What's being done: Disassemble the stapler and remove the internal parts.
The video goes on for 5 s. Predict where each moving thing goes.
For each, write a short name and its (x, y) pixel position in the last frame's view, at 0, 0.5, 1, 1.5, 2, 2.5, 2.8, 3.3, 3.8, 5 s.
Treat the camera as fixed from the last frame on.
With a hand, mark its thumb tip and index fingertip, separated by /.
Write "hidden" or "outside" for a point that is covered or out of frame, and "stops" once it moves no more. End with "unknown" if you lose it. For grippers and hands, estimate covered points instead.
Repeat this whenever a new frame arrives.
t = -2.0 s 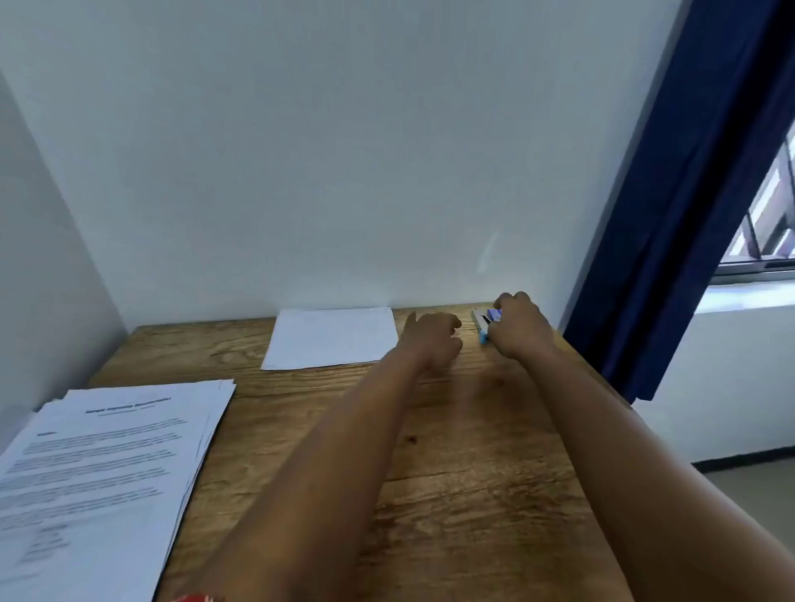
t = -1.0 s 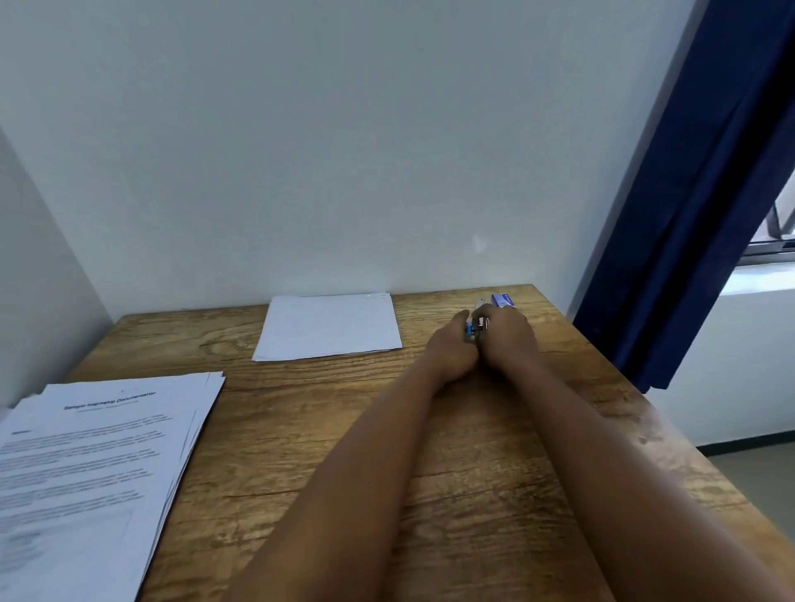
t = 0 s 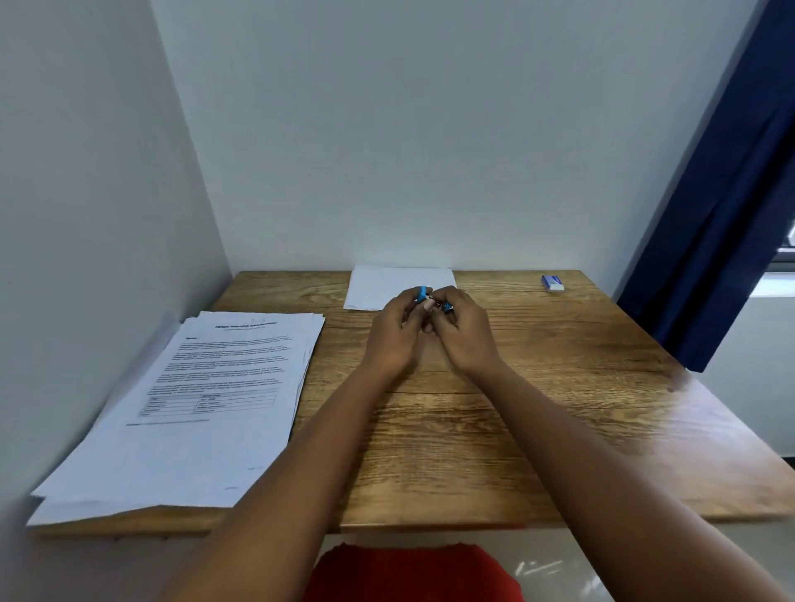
blue and silver stapler: (432, 302) (434, 316) (422, 325) (412, 336) (410, 343) (405, 352) (405, 352) (411, 362) stops
left hand: (427, 300)/(434, 292) (426, 301)/(428, 300) (388, 316)/(395, 316) (444, 305)/(433, 329) (433, 330)/(433, 330) (416, 327)/(429, 330) (426, 331)/(430, 338) (424, 353)/(433, 353) (419, 334)/(428, 345) (420, 351)/(426, 336)
right hand: (431, 303)/(427, 302) (446, 305)/(438, 314) (475, 319)/(464, 314) (458, 324)/(442, 313) (447, 329)/(438, 320) (452, 328)/(442, 320) (456, 326)/(448, 316) (452, 325)/(442, 316) (452, 326)/(448, 322) (452, 329)/(449, 326)

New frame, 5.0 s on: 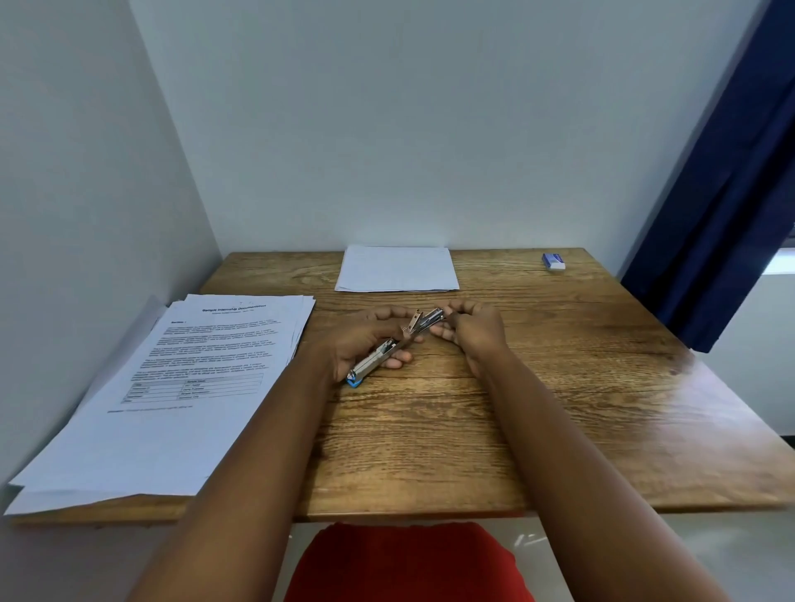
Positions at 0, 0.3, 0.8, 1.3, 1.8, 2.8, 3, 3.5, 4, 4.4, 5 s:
blue and silver stapler: (400, 341) (397, 343) (394, 347) (391, 347) (396, 351) (401, 325) (402, 321) (410, 330) (417, 349) (414, 354) (408, 323)
left hand: (412, 335)/(418, 318) (404, 350)/(408, 333) (408, 348)/(408, 334) (407, 326)/(418, 332) (401, 345)/(424, 344) (415, 287)/(414, 307) (415, 329)/(419, 303) (437, 297)/(425, 320) (432, 339)/(445, 335) (426, 332)/(436, 338) (421, 300)/(415, 307)
right hand: (446, 311)/(443, 308) (448, 310)/(438, 309) (435, 312)/(438, 310) (434, 309)/(437, 308) (431, 309)/(437, 310) (447, 304)/(448, 305) (451, 304)/(453, 305) (456, 297)/(456, 298) (444, 299)/(445, 300) (436, 303)/(440, 304) (444, 307)/(429, 305)

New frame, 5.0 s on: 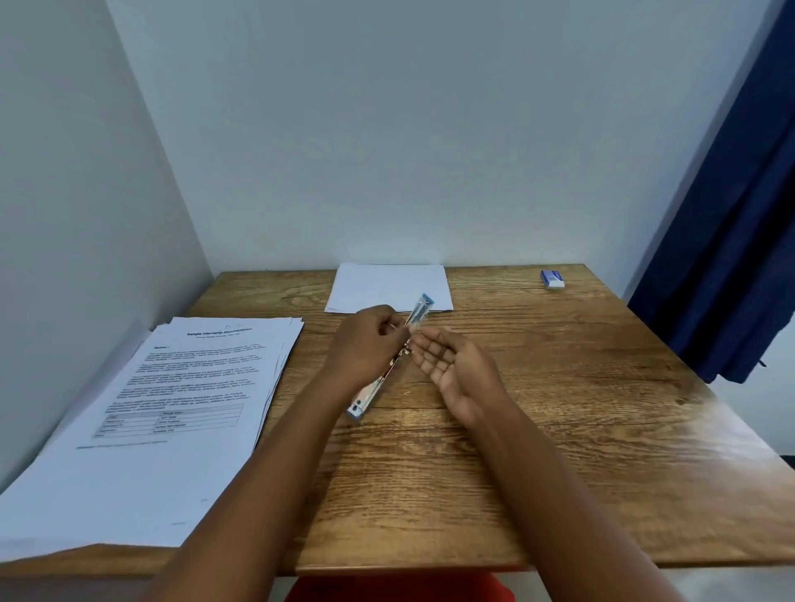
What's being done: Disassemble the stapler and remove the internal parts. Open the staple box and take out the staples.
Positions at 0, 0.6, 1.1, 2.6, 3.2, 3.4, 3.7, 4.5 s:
blue and silver stapler: (396, 350) (438, 336) (406, 355) (422, 379) (427, 397) (431, 403) (426, 405) (413, 405)
left hand: (409, 325)/(403, 332) (438, 338)/(434, 326) (418, 344)/(425, 346) (433, 402)/(426, 384) (441, 419)/(434, 398) (436, 420)/(434, 403) (446, 422)/(441, 395) (534, 305)/(519, 289)
right hand: (435, 332)/(418, 330) (458, 316)/(438, 321) (433, 316)/(426, 323) (510, 314)/(494, 316) (529, 320)/(513, 320) (527, 321)/(511, 321) (517, 321)/(509, 320) (541, 286)/(543, 289)

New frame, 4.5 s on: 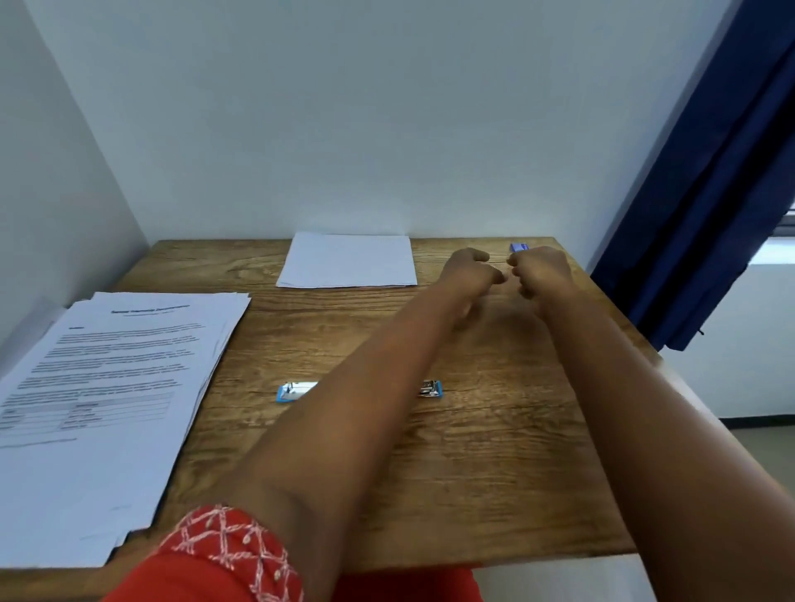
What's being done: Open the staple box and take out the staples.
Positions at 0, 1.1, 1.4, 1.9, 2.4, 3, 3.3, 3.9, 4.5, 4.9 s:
blue staple box sleeve: (519, 248) (505, 245) (468, 272) (379, 317) (365, 333) (360, 333) (358, 335) (360, 346) hidden hidden
cardboard staple box tray: hidden hidden hidden hidden (398, 327) (406, 330) (416, 330) (387, 328) (375, 337) (357, 337)
small strip of staples: hidden hidden hidden hidden hidden (406, 329) (421, 328) (393, 328) (380, 337) (380, 337)
left hand: (501, 280)/(487, 263) (507, 268)/(485, 249) (471, 291)/(474, 288) (387, 332)/(372, 303) (381, 341)/(375, 313) (372, 339)/(369, 311) (368, 345)/(362, 317) (381, 352)/(375, 300) (375, 350)/(373, 323) (376, 355)/(372, 331)
right hand: (509, 260)/(512, 262) (516, 259)/(518, 254) (480, 279)/(482, 271) (404, 312)/(401, 310) (399, 316)/(399, 318) (424, 318)/(418, 315) (442, 318)/(433, 313) (412, 317)/(403, 317) (415, 314)/(394, 297) (363, 335)/(358, 321)

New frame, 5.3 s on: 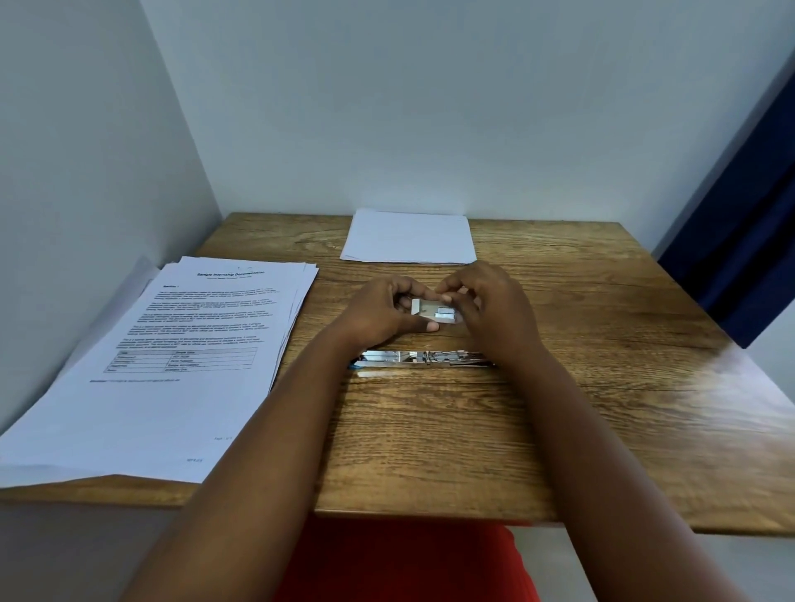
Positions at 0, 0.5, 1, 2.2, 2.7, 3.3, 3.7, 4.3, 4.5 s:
cardboard staple box tray: (435, 312) (434, 311) (438, 310) (447, 300) (472, 291) (469, 307) (461, 306) (457, 311) hidden
small strip of staples: (445, 310) (444, 310) (482, 283) hidden hidden hidden hidden hidden hidden
left hand: (439, 324)/(439, 297) (438, 323)/(436, 295) (439, 322)/(437, 294) (444, 323)/(440, 275) (431, 311)/(428, 286) (434, 317)/(434, 289) (436, 316)/(435, 289) stops
right hand: (450, 293)/(439, 291) (451, 304)/(448, 303) (491, 287)/(477, 275) (453, 315)/(457, 292) (473, 303)/(485, 283) (464, 319)/(473, 295) (475, 294)/(477, 286) (462, 301)/(461, 292) (456, 303)/(460, 300)

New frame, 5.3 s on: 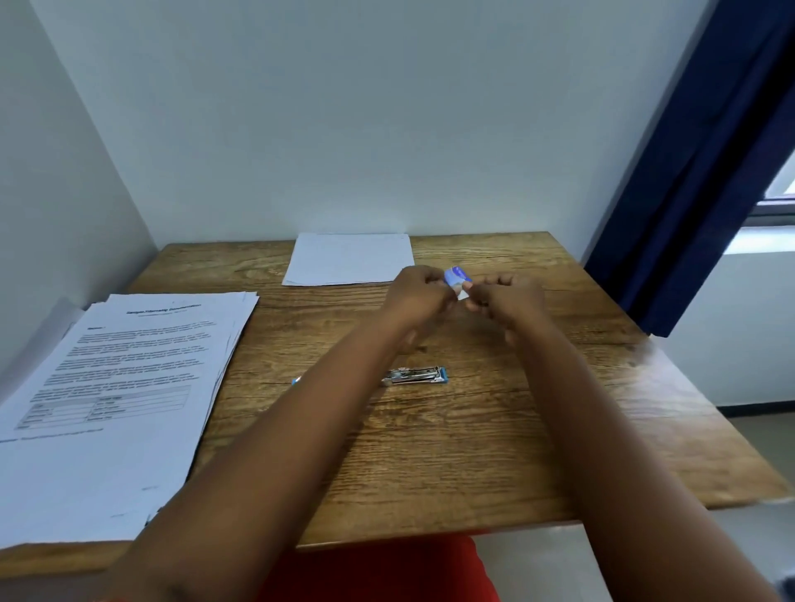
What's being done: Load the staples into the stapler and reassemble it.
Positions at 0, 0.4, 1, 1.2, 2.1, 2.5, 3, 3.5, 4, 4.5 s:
blue and silver stapler: (400, 376) (400, 376) (400, 370) (394, 348) (371, 353) (367, 355) (383, 348) (394, 339) stops
blue staple box sleeve: (457, 281) (462, 315) (453, 310) stops
left hand: (457, 299)/(457, 291) (453, 322)/(449, 316) (400, 389)/(398, 370) (391, 358)/(388, 347) (402, 320)/(400, 346) (393, 332)/(395, 347) (380, 337)/(379, 342) (382, 335)/(386, 345) (398, 348)/(395, 332) (391, 353)/(378, 343)
right hand: (463, 292)/(478, 290) (462, 318)/(483, 318) (417, 384)/(415, 368) (402, 364)/(403, 349) (407, 344)/(391, 329) (396, 342)/(392, 333) (396, 341)/(391, 332) (398, 342)/(393, 332) (402, 340)/(398, 330) (406, 337)/(396, 328)

